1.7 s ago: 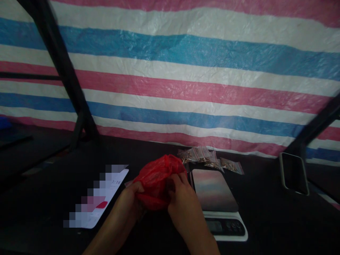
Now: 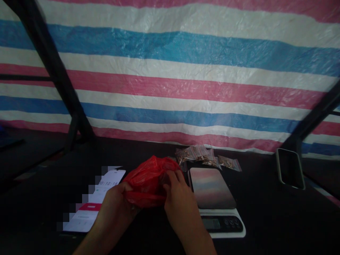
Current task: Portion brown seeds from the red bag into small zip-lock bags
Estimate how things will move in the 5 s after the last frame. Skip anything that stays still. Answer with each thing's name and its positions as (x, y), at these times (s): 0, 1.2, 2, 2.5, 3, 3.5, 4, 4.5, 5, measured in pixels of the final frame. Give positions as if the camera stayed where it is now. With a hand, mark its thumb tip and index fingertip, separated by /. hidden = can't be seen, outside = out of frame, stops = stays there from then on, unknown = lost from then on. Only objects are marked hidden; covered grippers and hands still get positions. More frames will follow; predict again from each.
red plastic bag: (150, 182) (154, 181) (155, 182) (152, 183) (150, 182) (153, 179) (154, 180) (167, 173) (167, 173)
small clear plastic cup: hidden hidden (172, 187) (165, 192) (162, 194) (164, 190) (163, 176) (145, 191) (145, 185)
small clear zip-lock bag: hidden hidden hidden hidden hidden hidden (124, 187) (141, 196) (142, 193)
left hand: (139, 191)/(135, 182) (151, 193)/(144, 171) (154, 190)/(144, 168) (148, 202)/(143, 167) (149, 195)/(144, 169) (152, 185)/(142, 172) (147, 176)/(137, 166) (149, 193)/(152, 181) (153, 185)/(153, 182)
right hand: (169, 186)/(163, 175) (175, 199)/(160, 186) (174, 193)/(161, 187) (173, 202)/(157, 190) (169, 203)/(156, 195) (170, 200)/(158, 187) (165, 184)/(157, 173) (155, 201)/(133, 183) (155, 189)/(133, 181)

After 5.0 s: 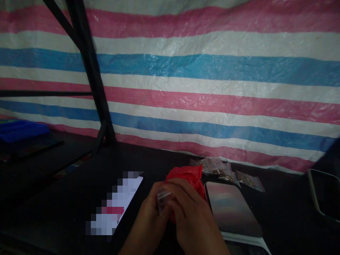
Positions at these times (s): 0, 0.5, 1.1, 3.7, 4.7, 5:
red plastic bag: (185, 184) (171, 193) (170, 202) (175, 216) (180, 215) (180, 215)
small clear plastic cup: (166, 196) (181, 196) (179, 202) (185, 224) (178, 232) (179, 227)
small clear zip-lock bag: (161, 203) (143, 194) (152, 183) (137, 251) (137, 238) (135, 237)
left hand: (172, 195)/(172, 192) (162, 188)/(153, 188) (154, 184)/(154, 177) (160, 228)/(145, 225) (166, 225)/(151, 212) (164, 224)/(155, 211)
right hand: (175, 200)/(156, 189) (185, 200)/(175, 195) (186, 212)/(174, 201) (195, 239)/(173, 219) (189, 254)/(173, 228) (187, 241)/(175, 218)

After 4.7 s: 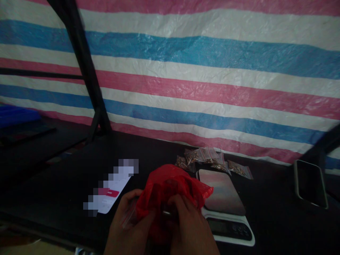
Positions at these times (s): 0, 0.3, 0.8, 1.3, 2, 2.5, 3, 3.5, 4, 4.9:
red plastic bag: (171, 197) (171, 196) (170, 195) (165, 187) (174, 187) (176, 186) (170, 184) (169, 190) (164, 188) (178, 179)
small clear plastic cup: (169, 212) (170, 207) (173, 199) (176, 192) (176, 197) (178, 195) (180, 193) (178, 194) (177, 194) (156, 199)
small clear zip-lock bag: (130, 215) (128, 214) (122, 209) (127, 190) (148, 194) (144, 191) (133, 186) (136, 202) (131, 193) (151, 205)
left hand: (157, 205)/(144, 194) (155, 204)/(148, 193) (151, 200)/(142, 188) (152, 186)/(140, 176) (166, 195)/(158, 177) (166, 191)/(162, 176) (159, 184)/(156, 172) (161, 193)/(157, 181) (154, 186)/(145, 174) (155, 200)/(161, 185)
right hand: (179, 230)/(165, 208) (177, 219)/(167, 200) (177, 216)/(166, 195) (180, 201)/(173, 188) (187, 216)/(175, 190) (189, 217)/(176, 188) (184, 202)/(175, 186) (191, 221)/(175, 192) (179, 203)/(171, 190) (168, 214)/(149, 191)

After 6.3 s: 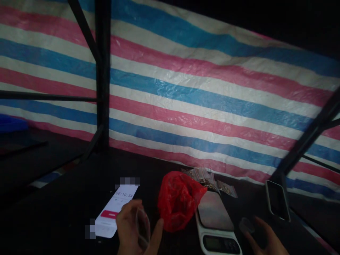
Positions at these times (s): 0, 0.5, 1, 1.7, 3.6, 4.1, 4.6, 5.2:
red plastic bag: (179, 200) (179, 200) (179, 198) (183, 177) (175, 204) (175, 196) stops
small clear zip-lock bag: (142, 229) outside (208, 208) stops
left hand: (158, 211)/(140, 206) outside/(183, 241) (176, 196)/(155, 186) (155, 186)/(173, 170) unknown

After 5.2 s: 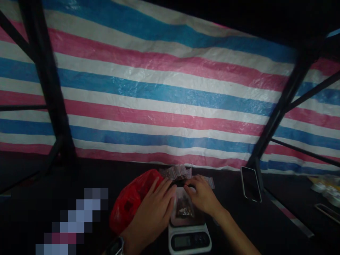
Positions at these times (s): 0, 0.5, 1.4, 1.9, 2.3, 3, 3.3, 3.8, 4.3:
small clear zip-lock bag: (184, 205) (184, 205) (184, 205) (184, 205) (181, 205) (175, 199) (173, 196) (175, 197) (178, 198)
left hand: (172, 198)/(178, 187) (167, 198)/(176, 185) (174, 194)/(177, 185) (169, 189)/(174, 185) (173, 191)/(176, 187) (178, 185)/(179, 191) (176, 181)/(177, 187) (177, 182)/(179, 187) (177, 184)/(178, 189)
right hand: (186, 185)/(184, 186) (188, 189)/(186, 190) (194, 184)/(190, 180) (192, 187)/(189, 185) (190, 189)/(188, 191) (177, 184)/(180, 176) (178, 181)/(181, 175) (180, 179)/(182, 176) (178, 183)/(180, 177)

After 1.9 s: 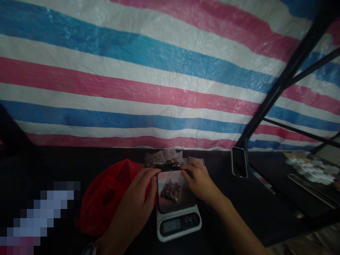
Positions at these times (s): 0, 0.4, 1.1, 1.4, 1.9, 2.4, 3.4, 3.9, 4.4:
red plastic bag: (109, 197) (109, 197) (109, 197) (109, 197) (109, 197) (109, 197) (109, 197) (109, 197) (93, 201)
small clear zip-lock bag: (172, 188) (171, 189) (163, 185) (161, 183) (163, 184) (166, 185) (192, 163) stops
left hand: (155, 178)/(161, 171) (160, 179)/(164, 174) (165, 173)/(167, 179) (163, 169)/(164, 174) (164, 170)/(167, 174) (164, 172)/(165, 176) (153, 172)/(162, 171) (142, 177)/(148, 173) (116, 174)/(128, 176)
right hand: (182, 171)/(179, 169) (179, 174)/(178, 176) (164, 172)/(168, 162) (165, 169)/(169, 161) (167, 167)/(171, 162) (165, 171)/(168, 163) (195, 147)/(197, 146) (199, 153)/(197, 152) (129, 197)/(115, 184)

